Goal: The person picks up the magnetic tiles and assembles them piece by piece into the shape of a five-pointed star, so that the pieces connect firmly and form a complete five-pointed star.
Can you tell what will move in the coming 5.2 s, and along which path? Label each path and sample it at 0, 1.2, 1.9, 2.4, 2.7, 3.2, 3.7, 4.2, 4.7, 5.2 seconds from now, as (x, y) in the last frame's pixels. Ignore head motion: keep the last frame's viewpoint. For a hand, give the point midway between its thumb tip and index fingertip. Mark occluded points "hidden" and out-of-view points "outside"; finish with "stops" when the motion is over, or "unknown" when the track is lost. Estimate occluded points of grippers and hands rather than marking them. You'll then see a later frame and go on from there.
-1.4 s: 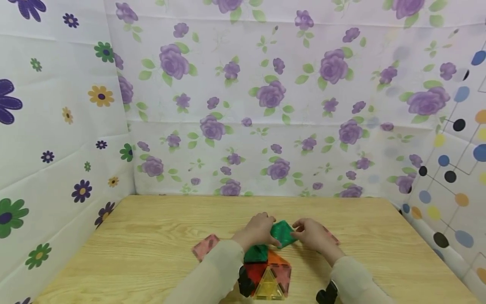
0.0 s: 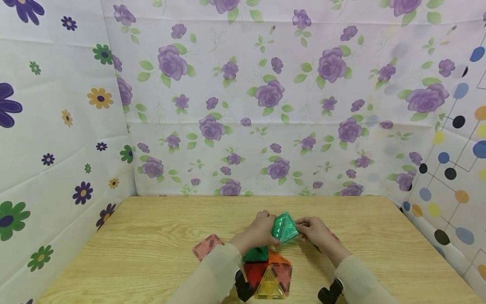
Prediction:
green magnetic tile pair: (285, 228) (276, 231) (276, 240) (277, 244) (277, 249) stops
green and pink magnetic tile pair: (333, 236) (333, 236) (333, 236) (333, 236) (333, 236) (333, 236) (333, 236) (333, 236) (333, 236) (324, 239)
left hand: (276, 229) (271, 220) (275, 227) (276, 231) (277, 234) (278, 227) (286, 221) (304, 224) (315, 228) (316, 234)
right hand: (291, 224) (291, 227) (289, 239) (288, 244) (286, 248) (287, 247) (297, 240) (313, 231) (325, 227) (330, 232)

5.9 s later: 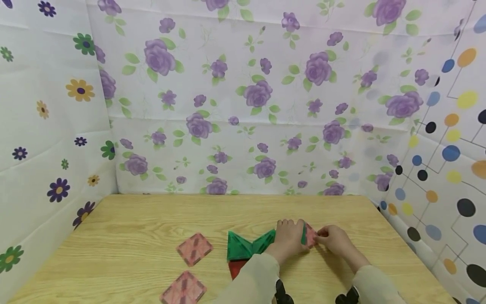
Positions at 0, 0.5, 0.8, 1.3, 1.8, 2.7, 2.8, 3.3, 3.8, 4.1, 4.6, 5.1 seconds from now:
green and pink magnetic tile pair: (308, 234) (312, 229) (311, 222) (300, 223) (294, 237) (283, 270) (283, 272) (278, 276) (274, 278) (274, 279) (279, 281) (279, 281)
left hand: (302, 235) (305, 227) (305, 221) (283, 212) (274, 236) (271, 279) (270, 281) (266, 279) (264, 278) (265, 278) (264, 277) (238, 268)
right hand: (311, 234) (317, 225) (316, 217) (306, 215) (298, 224) (273, 244) (272, 245) (270, 251) (270, 253) (271, 252) (275, 240) (264, 236)

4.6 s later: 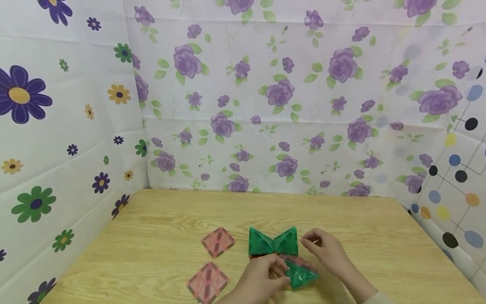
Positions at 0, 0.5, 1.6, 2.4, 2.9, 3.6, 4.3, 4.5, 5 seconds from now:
pink magnetic tile pair: (207, 282) (207, 282) (209, 282) (215, 277) (224, 263) (248, 264) (266, 273) (269, 278) (275, 281)
left hand: (285, 272) (260, 261) (206, 283) (212, 278) (220, 263) (226, 258) (247, 269) (253, 274) (262, 285)
right hand: (297, 238) (285, 232) (225, 273) (226, 270) (237, 254) (261, 257) (279, 268) (282, 272) (286, 281)

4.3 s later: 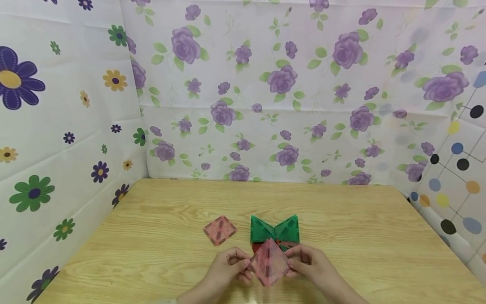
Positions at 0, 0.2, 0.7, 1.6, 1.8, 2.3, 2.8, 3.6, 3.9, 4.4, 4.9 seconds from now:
pink magnetic tile pair: (270, 262) (272, 266) (277, 269) (277, 265) (277, 265) (278, 267) (279, 269) (278, 274) stops
left hand: (250, 258) (255, 263) (264, 273) (268, 273) (270, 273) (271, 277) (262, 264) (222, 223) (218, 224) (215, 228) (214, 232)
right hand: (281, 256) (284, 260) (288, 269) (286, 267) (286, 266) (284, 267) (283, 264) (252, 217) (237, 212) (230, 216) (228, 223)

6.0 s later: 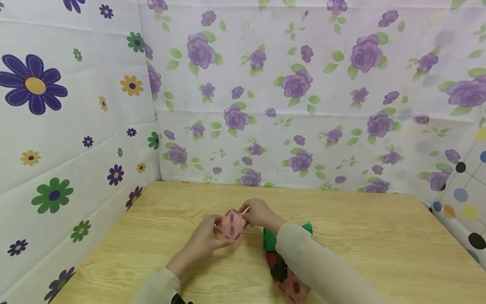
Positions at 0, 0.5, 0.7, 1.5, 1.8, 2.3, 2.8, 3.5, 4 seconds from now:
pink magnetic tile pair: (232, 225) (238, 226) (240, 227) (254, 245) (259, 251) (266, 259) (271, 263) stops
left hand: (227, 227) (227, 220) (227, 222) (242, 249) (246, 257) (254, 263) (257, 268) (250, 259) (245, 237)
right hand: (238, 214) (240, 210) (241, 211) (247, 226) (249, 233) (252, 242) (252, 248) (250, 244) (250, 228)

